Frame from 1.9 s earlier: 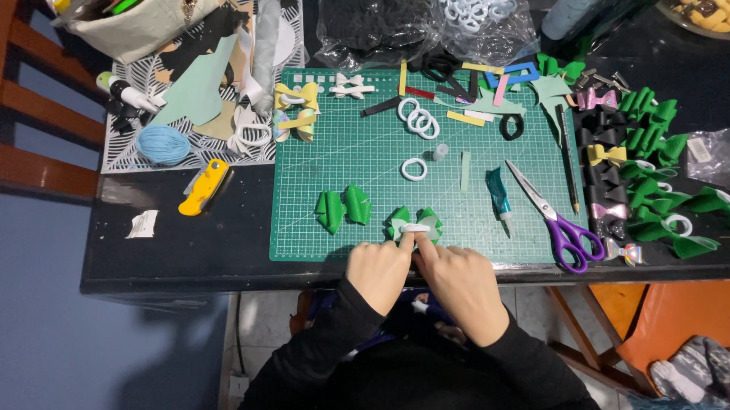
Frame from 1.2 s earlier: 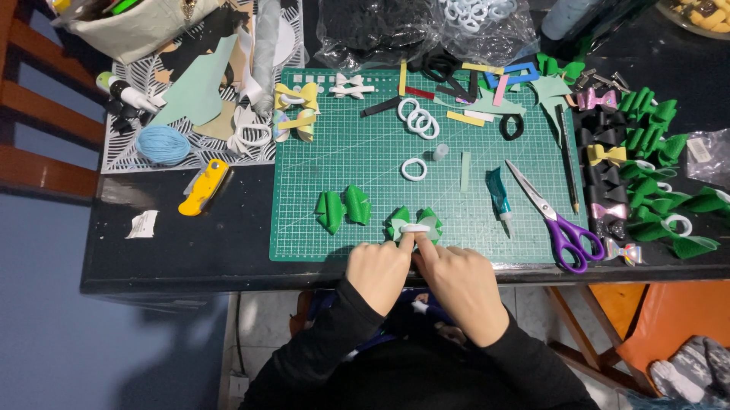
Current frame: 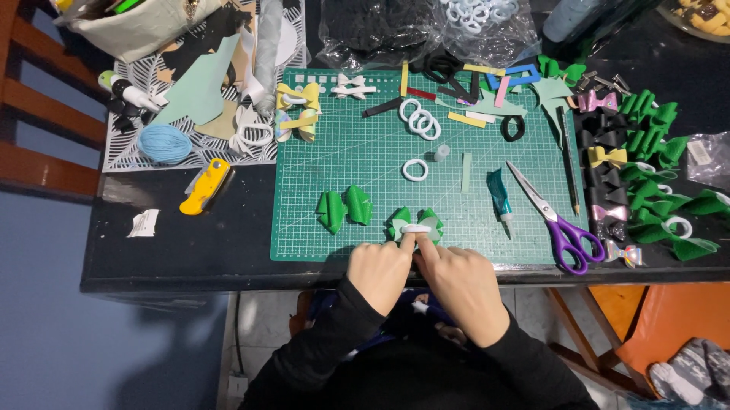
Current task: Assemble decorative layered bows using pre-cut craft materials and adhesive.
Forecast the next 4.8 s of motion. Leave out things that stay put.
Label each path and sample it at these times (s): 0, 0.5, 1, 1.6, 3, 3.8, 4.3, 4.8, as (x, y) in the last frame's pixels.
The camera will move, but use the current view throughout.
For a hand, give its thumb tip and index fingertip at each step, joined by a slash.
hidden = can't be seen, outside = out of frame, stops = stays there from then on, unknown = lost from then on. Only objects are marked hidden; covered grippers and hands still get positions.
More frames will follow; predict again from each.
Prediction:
small green strip with pale backing: (467, 172) (467, 172) (467, 172) (467, 172) (464, 168) (455, 268) (453, 265) (453, 274)
teal glue tube: (501, 200) (501, 200) (501, 200) (501, 200) (501, 200) (501, 200) (505, 199) (525, 187)
left hand: (402, 254)/(407, 228) (401, 254)/(406, 231) (402, 254)/(407, 229) (402, 254)/(408, 228) (398, 252)/(407, 224) (458, 282)/(454, 257) (449, 263)/(444, 257) (456, 266)/(454, 256)
right hand: (418, 259)/(425, 236) (418, 259)/(424, 234) (420, 258)/(424, 235) (419, 258)/(426, 236) (467, 165)/(464, 144) (465, 277)/(468, 266) (502, 187)/(522, 183) (531, 184)/(533, 176)

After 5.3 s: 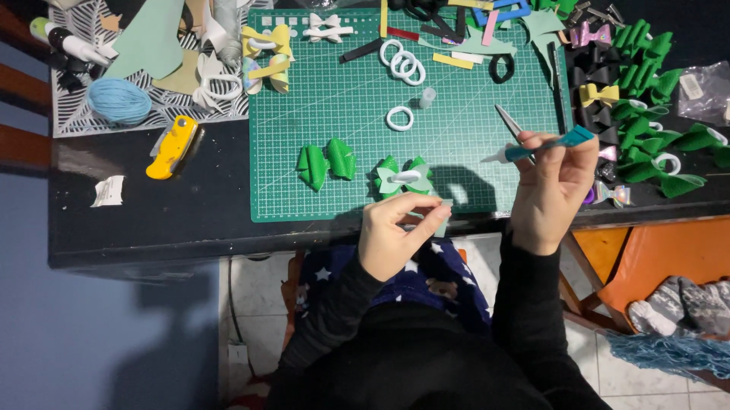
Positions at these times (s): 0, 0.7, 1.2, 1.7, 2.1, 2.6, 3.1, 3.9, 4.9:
small green strip with pale backing: (444, 220) (460, 213) (458, 209) stops
teal glue tube: (543, 146) (547, 145) (538, 139) (525, 160) (517, 174) (516, 178) (513, 180) stops
right hand: (555, 148)/(558, 140) (577, 144)/(568, 133) (571, 139)/(561, 126) (540, 160)/(534, 149) (526, 175)/(518, 172) (521, 180)/(518, 178) (517, 182)/(515, 178) (518, 177)/(515, 176) (512, 185)/(512, 181)

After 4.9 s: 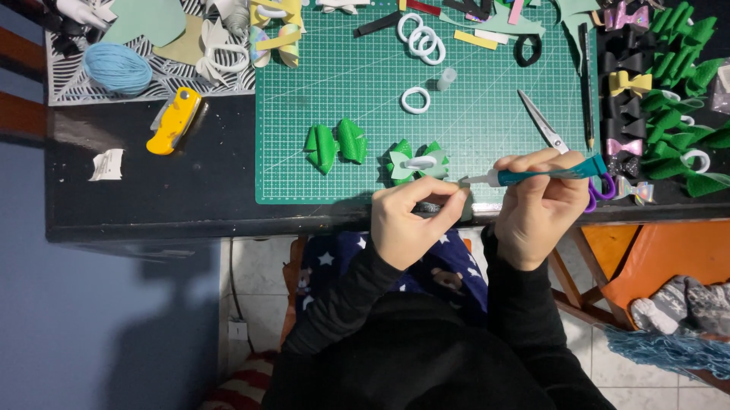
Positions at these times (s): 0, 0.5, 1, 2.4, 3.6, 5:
small green strip with pale backing: (468, 200) (467, 200) (463, 195) (473, 166) (465, 165) (476, 130)
teal glue tube: (536, 175) (539, 174) (536, 118) (500, 130) stops
left hand: (462, 194)/(456, 189) (464, 194)/(457, 191) (457, 187)/(452, 185) (380, 205)/(382, 180) (302, 233)/(303, 216) (284, 229)/(284, 209)
right hand: (536, 177)/(535, 172) (541, 176)/(541, 169) (550, 122)/(548, 125) (479, 183)/(487, 174) (469, 181)/(477, 170) (475, 158)/(479, 139)

